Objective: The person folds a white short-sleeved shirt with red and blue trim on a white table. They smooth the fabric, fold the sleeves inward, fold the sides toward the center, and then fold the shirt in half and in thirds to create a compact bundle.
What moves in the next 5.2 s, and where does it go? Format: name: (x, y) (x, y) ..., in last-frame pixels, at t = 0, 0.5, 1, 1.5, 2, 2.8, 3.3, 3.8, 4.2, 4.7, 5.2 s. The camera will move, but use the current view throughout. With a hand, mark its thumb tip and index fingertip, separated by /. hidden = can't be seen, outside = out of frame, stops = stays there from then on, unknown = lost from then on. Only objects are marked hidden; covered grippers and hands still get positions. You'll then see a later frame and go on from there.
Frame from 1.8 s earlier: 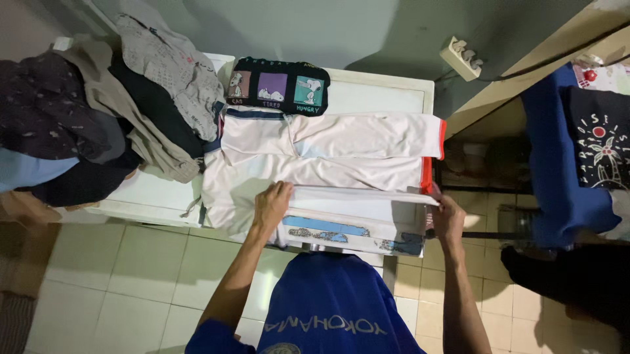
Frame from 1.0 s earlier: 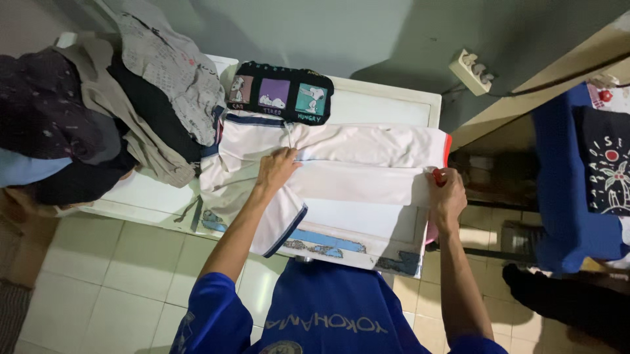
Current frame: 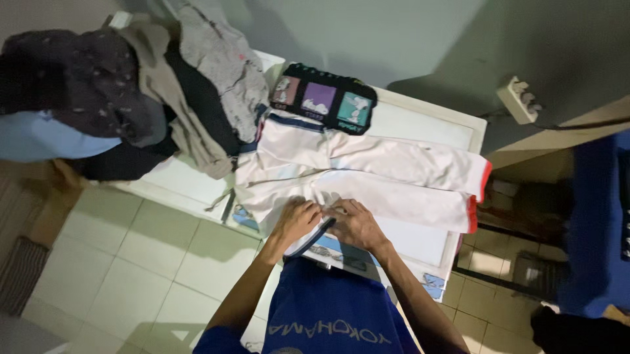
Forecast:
white shirt with red and blue trim: (349, 179) (334, 176) (337, 164) (337, 161) (340, 164) (335, 169) (337, 175) (339, 172) (341, 170) (340, 167) (347, 171)
left hand: (321, 215)/(316, 212) (288, 224)/(286, 213) (255, 136)/(254, 138) (271, 133)/(267, 106) (258, 121)/(261, 113) (247, 152)/(249, 146) (239, 180)/(241, 174) (280, 180)/(289, 160) (282, 181)/(288, 157) (286, 183)/(287, 155) (331, 197)/(337, 170)
right hand: (332, 229)/(326, 213) (300, 206)/(300, 202) (300, 152)/(302, 144) (303, 126)/(310, 120) (307, 131)/(309, 124) (300, 170)/(296, 163) (295, 198)/(289, 189) (288, 184)/(291, 167) (286, 186)/(292, 162) (298, 186)/(300, 166) (358, 195)/(361, 179)

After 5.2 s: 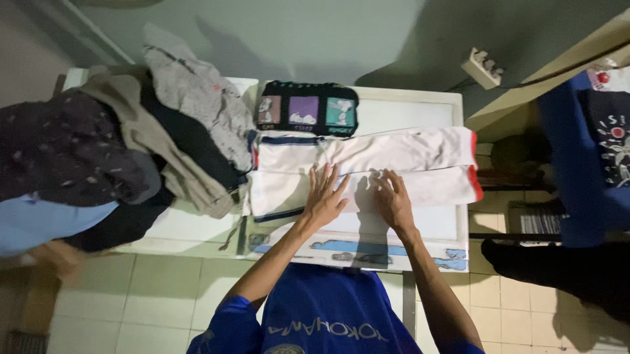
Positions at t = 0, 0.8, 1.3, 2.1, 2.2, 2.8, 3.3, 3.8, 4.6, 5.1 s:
white shirt with red and blue trim: (358, 173) (372, 169) (363, 172) (366, 169) (365, 167) (357, 172) (361, 172) (359, 171) (365, 173) (341, 176)
left hand: (348, 201)/(349, 175) (400, 175)/(395, 152) (379, 180)/(382, 155) (433, 184)/(435, 162) (432, 181)/(437, 161) (451, 207)/(456, 188) (464, 194)/(477, 180) (459, 189)/(467, 176) (469, 182)/(478, 165) (393, 194)/(384, 180)
right hand: (376, 193)/(375, 178) (420, 175)/(430, 149) (415, 174)/(420, 156) (473, 174)/(476, 170) (472, 173)/(477, 167) (457, 142)/(463, 128) (462, 143)/(469, 139) (463, 153)/(470, 152) (467, 142)/(472, 142) (384, 156)/(393, 154)

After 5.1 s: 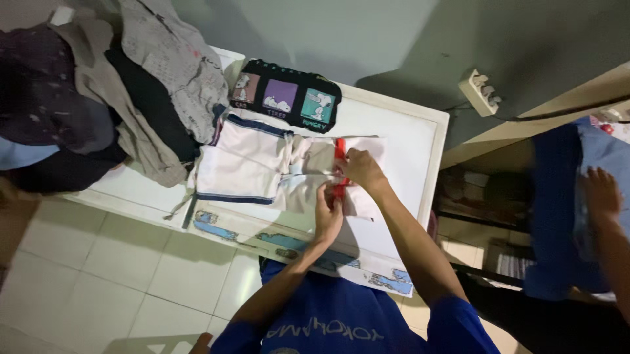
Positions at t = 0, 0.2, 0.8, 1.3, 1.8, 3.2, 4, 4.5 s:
white shirt with red and blue trim: (288, 171) (289, 174) (292, 171) (293, 170) (294, 169) (304, 177) (312, 181) (312, 177)
left hand: (337, 199)/(331, 183) (334, 206)/(330, 190) (347, 180)/(342, 180) (340, 178)/(334, 175) (346, 164)/(340, 165) (361, 212)/(357, 185) (335, 171)/(333, 144) (338, 168)/(330, 139)
right hand: (336, 159)/(348, 158) (352, 159)/(355, 155) (349, 203)/(351, 196) (347, 206)/(349, 199) (344, 205)/(346, 198) (366, 179)/(371, 159) (364, 170)/(383, 150) (363, 166)/(381, 145)

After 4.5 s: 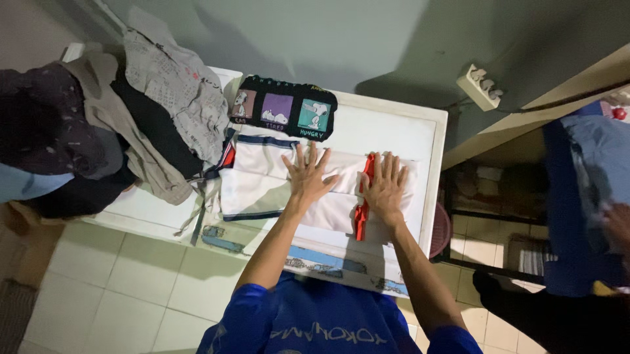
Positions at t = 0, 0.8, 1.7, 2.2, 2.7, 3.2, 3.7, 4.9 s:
left hand: (338, 177)/(328, 149) (330, 172)/(323, 147) (362, 206)/(355, 205) (356, 208)/(355, 201) (354, 207)/(350, 205) (350, 182)/(350, 174) (355, 177)/(355, 164) (411, 231)/(417, 216)
right hand: (362, 174)/(379, 152) (355, 165)/(371, 143) (370, 153)/(364, 146) (365, 155)/(369, 141) (359, 179)/(358, 174) (362, 179)/(360, 169) (365, 181)/(362, 169) (423, 155)/(431, 143)

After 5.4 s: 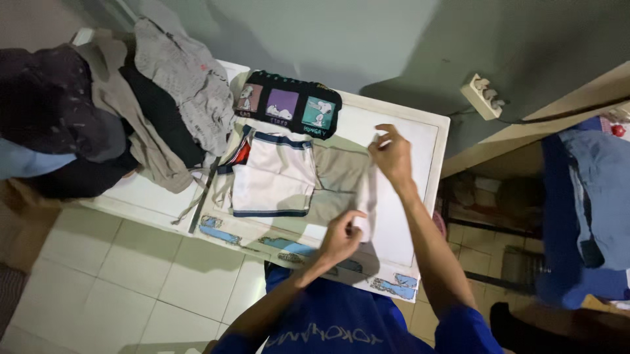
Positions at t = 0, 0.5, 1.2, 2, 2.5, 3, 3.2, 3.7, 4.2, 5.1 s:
white shirt with red and blue trim: (300, 182) (293, 189) (307, 197) (331, 207) (354, 210) (382, 202) (384, 188) (377, 162) (372, 162) (369, 174)
left hand: (362, 227)/(367, 216) (321, 227)/(322, 217) (331, 226)/(325, 202) (353, 240)/(336, 209) (362, 247)/(354, 212) (368, 237)/(381, 203) (363, 223)/(380, 192) (352, 190)/(372, 165) (333, 191)/(324, 176) (319, 212)/(315, 214)
right hand: (372, 145)/(377, 128) (336, 164)/(337, 151) (345, 186)/(349, 165) (344, 208)/(342, 180) (363, 214)/(366, 191) (386, 208)/(402, 189) (386, 198)/(403, 180) (374, 171)/(396, 157) (408, 199)/(414, 183) (392, 220)/(407, 204)

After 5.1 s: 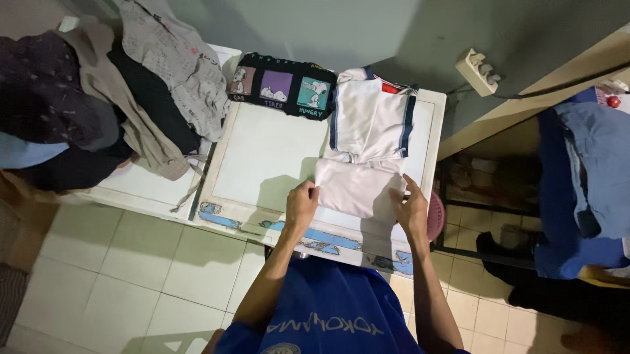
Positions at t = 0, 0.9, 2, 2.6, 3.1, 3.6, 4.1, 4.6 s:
white shirt with red and blue trim: (368, 148) (367, 145) (370, 137) (364, 157) (366, 164) stops
left hand: (318, 187)/(315, 189) (316, 188)/(314, 188) (359, 162)/(365, 142) (357, 184)/(358, 165) (375, 95)/(378, 90) (369, 89)/(368, 87) stops
right hand: (391, 193)/(407, 177) (394, 205)/(399, 205) (368, 165)/(379, 141) (373, 189)/(376, 167) (416, 100)/(423, 96) (408, 107)/(415, 106) (404, 108)/(414, 109) (407, 106)/(410, 102)

